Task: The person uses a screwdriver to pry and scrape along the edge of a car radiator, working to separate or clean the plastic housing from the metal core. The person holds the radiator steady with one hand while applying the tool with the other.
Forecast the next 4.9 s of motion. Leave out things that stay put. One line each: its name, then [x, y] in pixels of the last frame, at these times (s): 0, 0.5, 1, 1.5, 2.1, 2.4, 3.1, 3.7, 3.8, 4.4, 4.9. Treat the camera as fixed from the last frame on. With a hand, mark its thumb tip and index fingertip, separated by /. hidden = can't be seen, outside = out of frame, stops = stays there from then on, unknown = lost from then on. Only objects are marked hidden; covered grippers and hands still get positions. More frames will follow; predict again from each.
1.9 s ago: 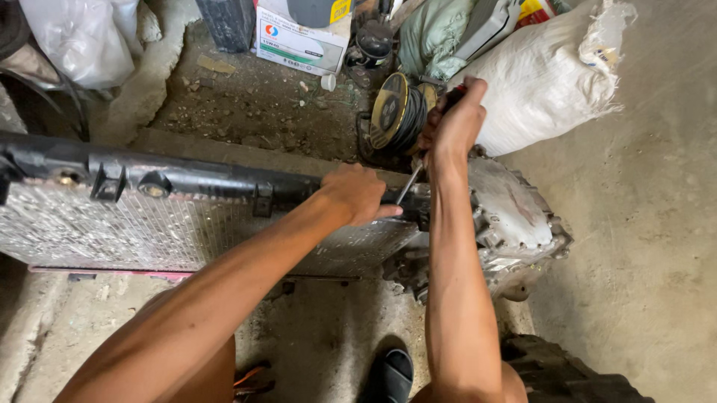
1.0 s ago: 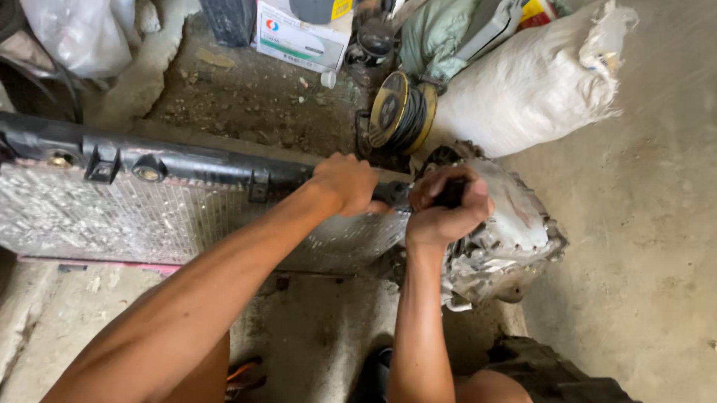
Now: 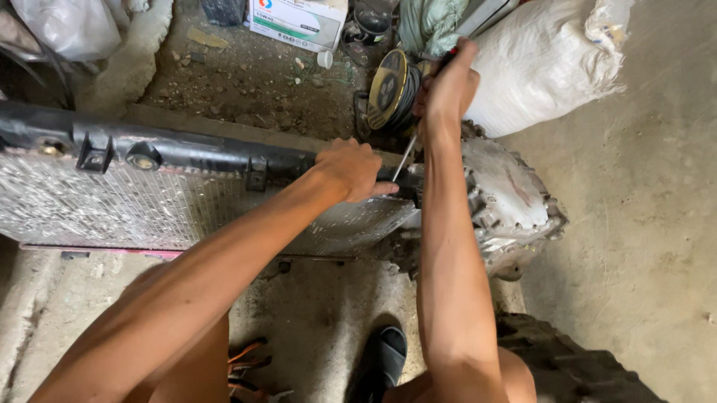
long screwdriver with black and red handle: [419, 129] [427, 155] [418, 128] [423, 142] [447, 130] [531, 138] [426, 159] [417, 137] [414, 148] [417, 170] [419, 150]
car radiator with black plastic tank: [190, 196] [189, 196] [187, 197] [191, 194] [193, 193] [189, 193] [191, 195] [186, 195] [187, 197] [174, 200] [174, 191]
left hand: [396, 194]/[360, 175] [394, 197]/[357, 173] [394, 192]/[358, 172] [393, 193]/[357, 168] [402, 185]/[350, 180] [384, 171]/[338, 168] [383, 189]/[331, 178] [390, 190]/[346, 166] [390, 191]/[347, 166] [387, 197]/[346, 168] [390, 188]/[356, 160]
right hand: [474, 37]/[442, 77] [511, 93]/[466, 119] [477, 38]/[442, 73] [492, 56]/[453, 92] [539, 39]/[497, 84] [705, 70]/[608, 111] [496, 103]/[452, 132] [485, 48]/[446, 85] [486, 59]/[446, 94] [485, 125]/[445, 143] [502, 103]/[456, 133]

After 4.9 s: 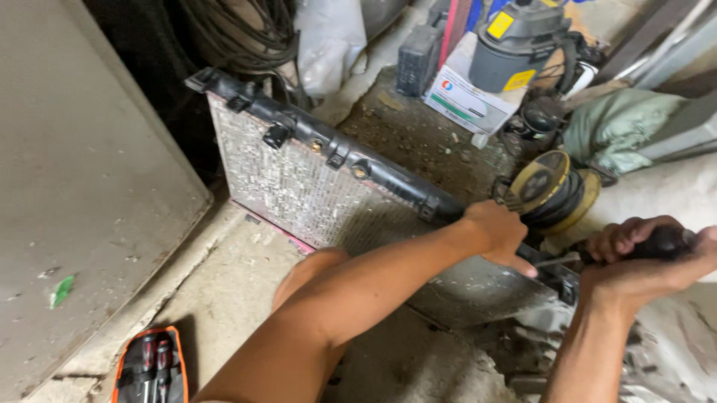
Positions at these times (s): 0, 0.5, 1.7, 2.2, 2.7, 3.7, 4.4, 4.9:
long screwdriver with black and red handle: [586, 254] [578, 254] [592, 280] [591, 247] [585, 268] [580, 242] [586, 254] [586, 235]
left hand: [534, 279]/[503, 240] [532, 278]/[502, 240] [535, 280]/[482, 244] [541, 278]/[492, 245] [536, 286]/[493, 245] [540, 276]/[501, 246] stops
right hand: [713, 243]/[637, 253] [684, 233]/[624, 251] [700, 274]/[637, 274] [703, 205]/[640, 223] [690, 255]/[625, 257] [692, 184]/[631, 205] [711, 206]/[647, 221] [691, 175]/[637, 197]

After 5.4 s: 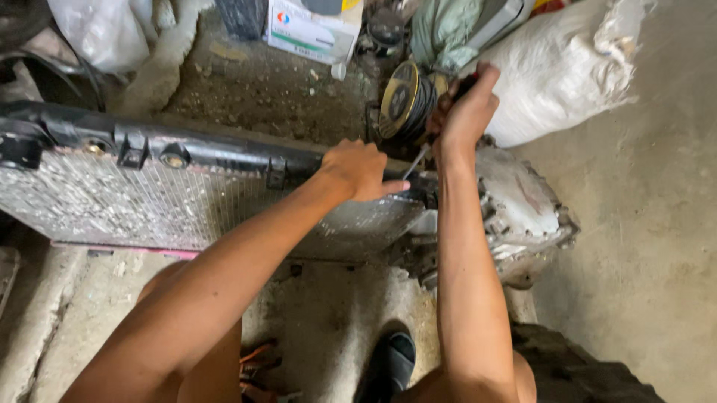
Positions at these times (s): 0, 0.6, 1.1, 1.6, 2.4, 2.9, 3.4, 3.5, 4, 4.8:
long screwdriver with black and red handle: [431, 141] [442, 143] [440, 147] [431, 137] [431, 174] [429, 150] [429, 169] [427, 178] [429, 150] [429, 170]
left hand: [408, 188]/[368, 172] [410, 190]/[368, 172] [409, 195]/[365, 174] [410, 189]/[369, 174] [407, 198]/[359, 180] [404, 190]/[366, 183] [402, 196]/[360, 183] [400, 199]/[360, 181] [397, 195]/[362, 181] [401, 200]/[358, 186]
right hand: [491, 61]/[459, 93] [506, 68]/[473, 99] [507, 72]/[472, 104] [485, 52]/[455, 87] [509, 131]/[465, 148] [503, 81]/[463, 109] [508, 124]/[464, 141] [501, 140]/[455, 155] [489, 100]/[447, 127] [497, 128]/[455, 147]

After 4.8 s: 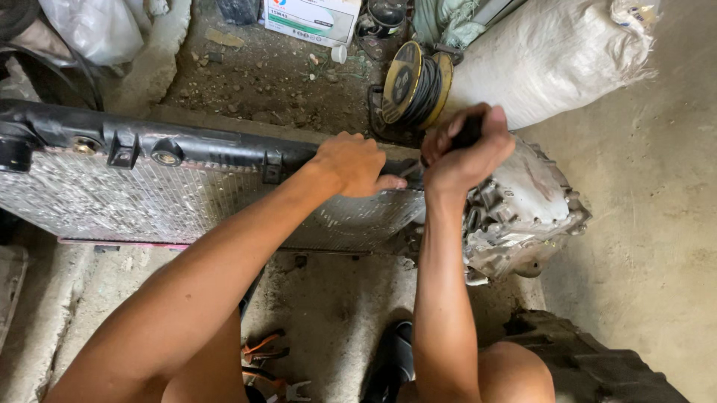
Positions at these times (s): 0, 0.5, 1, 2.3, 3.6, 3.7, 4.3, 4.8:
long screwdriver with black and red handle: [431, 159] [423, 177] [408, 122] [420, 150] [425, 126] [424, 121] [429, 134] [414, 152]
left hand: [403, 190]/[359, 175] [393, 192]/[367, 168] [396, 184]/[377, 168] [400, 185]/[371, 168] [402, 179]/[371, 163] [402, 177]/[371, 163] [406, 180]/[362, 171] [397, 187]/[363, 169]
right hand: [503, 113]/[458, 134] [472, 160]/[429, 167] [438, 57]/[408, 101] [486, 77]/[446, 110] [495, 39]/[455, 76] [484, 31]/[449, 70] [503, 48]/[461, 86] [482, 84]/[431, 119]

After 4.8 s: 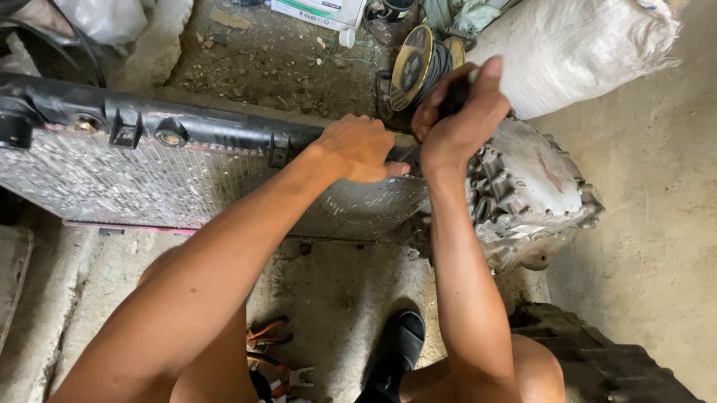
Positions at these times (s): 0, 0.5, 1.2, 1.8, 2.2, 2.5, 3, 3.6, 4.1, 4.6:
long screwdriver with black and red handle: [428, 135] [421, 128] [427, 104] [437, 115] [431, 99] [434, 117] [433, 102] [438, 128] [438, 125] [424, 139]
left hand: [406, 174]/[372, 155] [402, 175]/[377, 157] [407, 166]/[381, 153] [407, 170]/[377, 150] [406, 166]/[378, 151] [406, 172]/[377, 153] [409, 166]/[383, 150] [408, 169]/[371, 157] [413, 169]/[366, 161] [409, 174]/[394, 147]
right hand: [505, 62]/[447, 101] [472, 58]/[427, 100] [501, 4]/[453, 50] [524, 29]/[474, 69] [502, 2]/[457, 45] [517, 25]/[466, 64] [502, 4]/[459, 45] [523, 39]/[472, 79] [539, 50]/[482, 85] [480, 85]/[437, 116]

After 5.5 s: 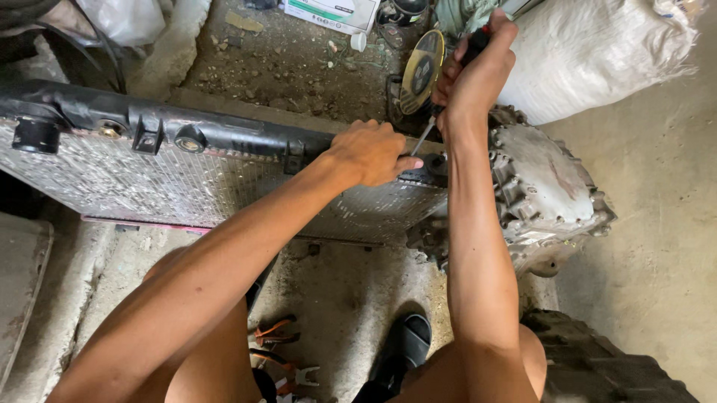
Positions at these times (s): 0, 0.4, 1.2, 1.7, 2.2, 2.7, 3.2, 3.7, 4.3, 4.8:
long screwdriver with black and red handle: [438, 112] [442, 131] [445, 130] [440, 108] [444, 106] [520, 136] [623, 177] [621, 176] [606, 163] [599, 161]
car radiator with black plastic tank: [222, 179] [223, 176] [223, 179] [222, 178] [223, 180] [223, 176] [249, 203] [268, 234] [266, 236] [263, 236]
left hand: [419, 165]/[388, 154] [424, 175]/[389, 157] [420, 170]/[386, 160] [416, 161]/[385, 162] [414, 161]/[398, 155] [392, 185]/[393, 157] [374, 238]/[388, 202] [352, 274]/[390, 232] stops
right hand: [514, 16]/[468, 60] [521, 52]/[477, 87] [533, 53]/[480, 87] [515, 17]/[468, 55] [521, 16]/[474, 54] [657, 88]/[583, 114] outside/[691, 200] outside/[655, 208] outside/[626, 192] outside/[613, 188]

